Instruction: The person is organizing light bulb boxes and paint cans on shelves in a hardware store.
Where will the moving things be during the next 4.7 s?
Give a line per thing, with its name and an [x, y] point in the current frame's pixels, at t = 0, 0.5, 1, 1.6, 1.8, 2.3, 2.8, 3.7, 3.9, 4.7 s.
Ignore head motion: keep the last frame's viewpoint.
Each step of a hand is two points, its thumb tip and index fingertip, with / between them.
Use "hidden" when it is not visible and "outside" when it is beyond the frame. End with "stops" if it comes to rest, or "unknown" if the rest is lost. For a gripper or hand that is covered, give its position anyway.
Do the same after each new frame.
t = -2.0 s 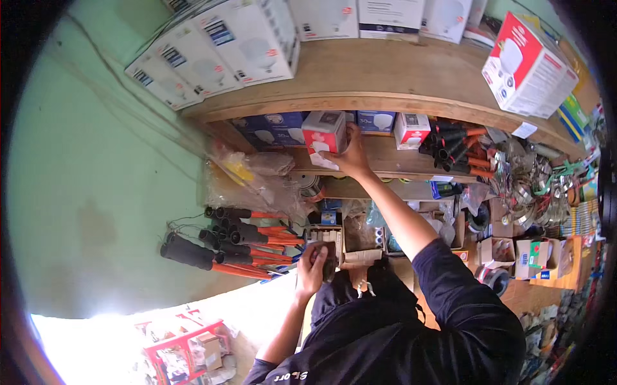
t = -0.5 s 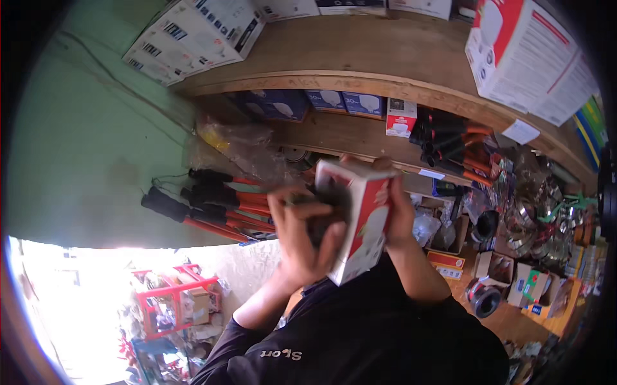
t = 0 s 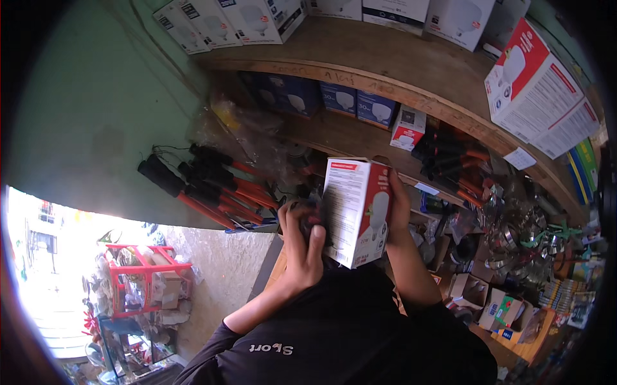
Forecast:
large red and white light bulb box: [357, 212] [361, 218] [346, 209] [364, 208] [365, 227] [366, 204] [352, 194] [334, 197] [348, 193] [341, 260]
dark patterned cloth: [310, 223] [336, 226] [308, 215] [371, 241] [341, 207] [341, 224] [324, 236] [334, 237] [315, 221] [340, 221]
left hand: [322, 223]/[309, 205] [339, 234]/[329, 216] [315, 210]/[313, 205] [367, 250]/[365, 237] [346, 218]/[344, 209] [343, 228]/[340, 223] [327, 241]/[321, 233] [343, 242]/[330, 231] [330, 224]/[313, 208] [352, 224]/[344, 209]
right hand: [390, 173]/[373, 166] [385, 186]/[377, 177] [371, 211]/[358, 199] [394, 211]/[369, 201] [385, 222]/[364, 204] [390, 199]/[373, 186] [367, 184]/[332, 184] [353, 194]/[339, 187] [369, 182]/[352, 177] [343, 228]/[337, 216]

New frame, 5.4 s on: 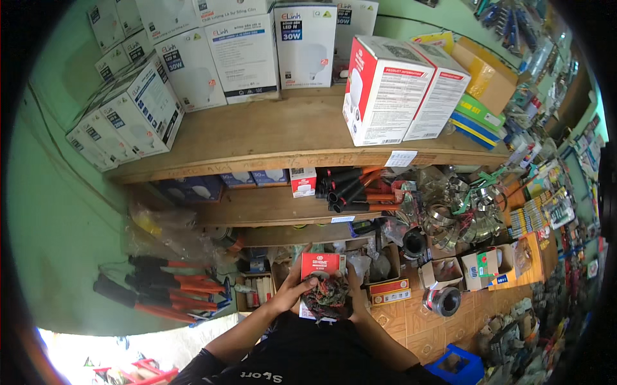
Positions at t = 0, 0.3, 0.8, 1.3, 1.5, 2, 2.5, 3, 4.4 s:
large red and white light bulb box: [323, 279] [302, 286] [281, 296] [265, 302] [238, 290] [245, 312] [233, 301] [254, 81] [311, 97]
dark patterned cloth: [326, 294] [306, 302] [298, 300] [260, 283] [235, 278] [248, 285] [253, 297] [283, 289] [330, 259]
small red and white light bulb box: [303, 182] [303, 182] [303, 182] [303, 182] [303, 182] [303, 182] [303, 182] hidden [276, 255]
left hand: [317, 280]/[306, 247] [291, 283]/[301, 272] [272, 285]/[269, 269] [262, 309]/[245, 275] [248, 299]/[218, 264] [220, 310]/[221, 294] [208, 303]/[222, 286] [271, 120]/[192, 88] [260, 254]/[241, 239]
right hand: [337, 274]/[336, 259] [327, 279]/[327, 265] [287, 299]/[294, 286] [251, 284]/[256, 276] [236, 285]/[236, 274] [250, 295]/[243, 283] [257, 319]/[246, 310] [280, 296]/[277, 284] [330, 252]/[330, 246]

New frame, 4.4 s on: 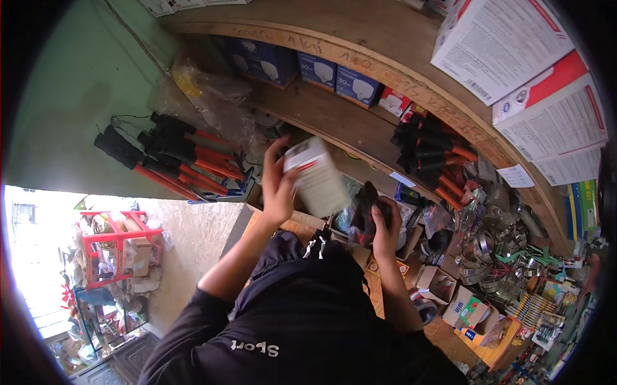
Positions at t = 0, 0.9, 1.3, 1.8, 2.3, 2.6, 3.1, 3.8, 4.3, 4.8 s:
dark patterned cloth: [367, 214] [222, 239] [198, 246] [198, 230] [159, 247] [153, 255] [181, 242] [174, 266] [224, 249] [194, 219]
small red and white light bulb box: [316, 177] [226, 226] [207, 230] [183, 241] [172, 246] [174, 246] [189, 249] [188, 243] [195, 244] [183, 240]
left hand: [298, 168]/[286, 139] [200, 205]/[227, 198] [188, 210]/[207, 207] [163, 235]/[177, 215] [183, 262]/[160, 229] [187, 264]/[156, 229] [159, 234]/[175, 225] [157, 233]/[179, 221] [153, 238]/[164, 205] [137, 254]/[153, 201]
right hand: [372, 206]/[376, 200] [224, 248]/[215, 232] [197, 255]/[191, 236] [186, 238]/[196, 215] [157, 253]/[157, 240] [153, 262]/[151, 248] [183, 262]/[174, 250] [172, 272]/[165, 258] [204, 251]/[209, 226] [186, 222]/[183, 198]

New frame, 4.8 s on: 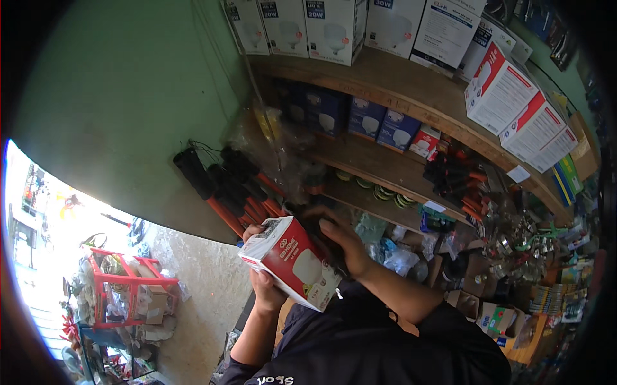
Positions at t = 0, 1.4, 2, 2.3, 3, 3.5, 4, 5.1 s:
dark patterned cloth: [321, 236] [401, 204] [430, 162] [433, 161] [425, 186] [424, 227] [353, 219] [330, 249]
small red and white light bulb box: [292, 263] [469, 55] [462, 85] stops
small red and white light bulb box: [425, 141] [425, 141] [422, 144] [421, 150] [414, 167] [393, 212] [341, 243] [299, 268]
left hand: [259, 273]/[256, 228] [487, 71]/[459, 35] [345, 251]/[332, 235] [321, 262]/[311, 251] [388, 208]/[381, 182] [393, 226]/[383, 201] [331, 234]/[343, 230] [279, 248]/[296, 234]
right hand: [319, 236]/[303, 221] [406, 195]/[406, 194] [414, 169]/[426, 136] [418, 172]/[428, 138] [412, 192]/[423, 170] [430, 208]/[435, 196] [360, 223]/[363, 203] [317, 245]/[325, 232]

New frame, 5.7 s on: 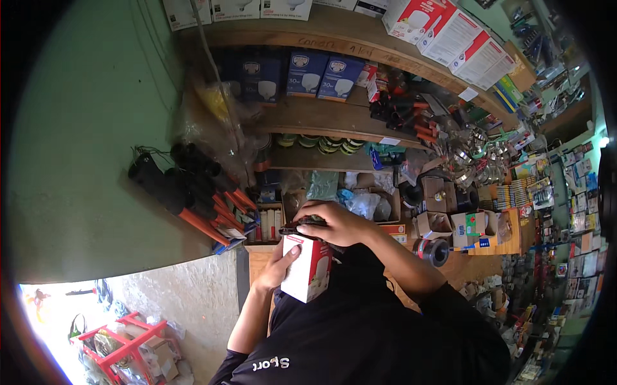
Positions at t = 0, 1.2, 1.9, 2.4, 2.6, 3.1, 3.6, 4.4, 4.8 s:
dark patterned cloth: [307, 226] outside [344, 7] stops
small red and white light bulb box: [412, 17] [412, 17] [406, 24] [419, 26] [445, 31] [337, 92] [330, 88] stops
small red and white light bulb box: [307, 267] [296, 245] [330, 248] [373, 207] [362, 195] [308, 89] [301, 83] stops
left hand: [296, 248]/[299, 230] [266, 222]/[282, 218] [308, 240]/[307, 226] [358, 204]/[348, 188] [346, 195]/[339, 176] [298, 107]/[298, 78] [305, 114]/[317, 85] [465, 30]/[470, 0] [454, 26]/outside
right hand: [304, 231]/[296, 225] outside [413, 20]/outside [416, 19]/outside [436, 36]/[455, 6] [330, 109]/[339, 76] [326, 124]/[334, 94] [478, 60]/[478, 24] [478, 65]/[494, 20]

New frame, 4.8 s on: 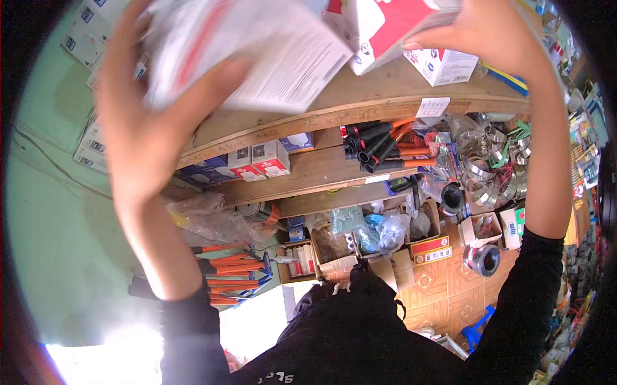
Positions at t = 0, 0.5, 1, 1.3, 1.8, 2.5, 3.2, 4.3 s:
large red and white light bulb box: [246, 56] [304, 177] [325, 144] [313, 146] [313, 146] [313, 146] [308, 155] [260, 160]
small red and white light bulb box: [271, 159] [271, 159] [271, 159] [267, 158] [266, 156] [263, 167] [281, 175] [238, 193]
small red and white light bulb box: [244, 165] [244, 165] [244, 165] [238, 156] [235, 158] [230, 170] hidden hidden
large red and white light bulb box: [390, 29] [382, 218] [372, 243] [369, 234] [343, 222] [323, 188] [343, 203] [273, 212]
left hand: [224, 70]/outside [307, 189]/[278, 151] [327, 164]/[296, 125] [275, 171]/[256, 134] [271, 153]/[231, 139] [270, 175]/[236, 154] [286, 192]/[263, 154] [248, 201]/[217, 181]
right hand: [399, 56]/outside [396, 239]/[393, 184] [378, 259]/[381, 220] [377, 253]/[386, 210] [350, 238]/[353, 193] [322, 192]/[314, 146] [354, 216]/[328, 174] [284, 207]/[276, 174]

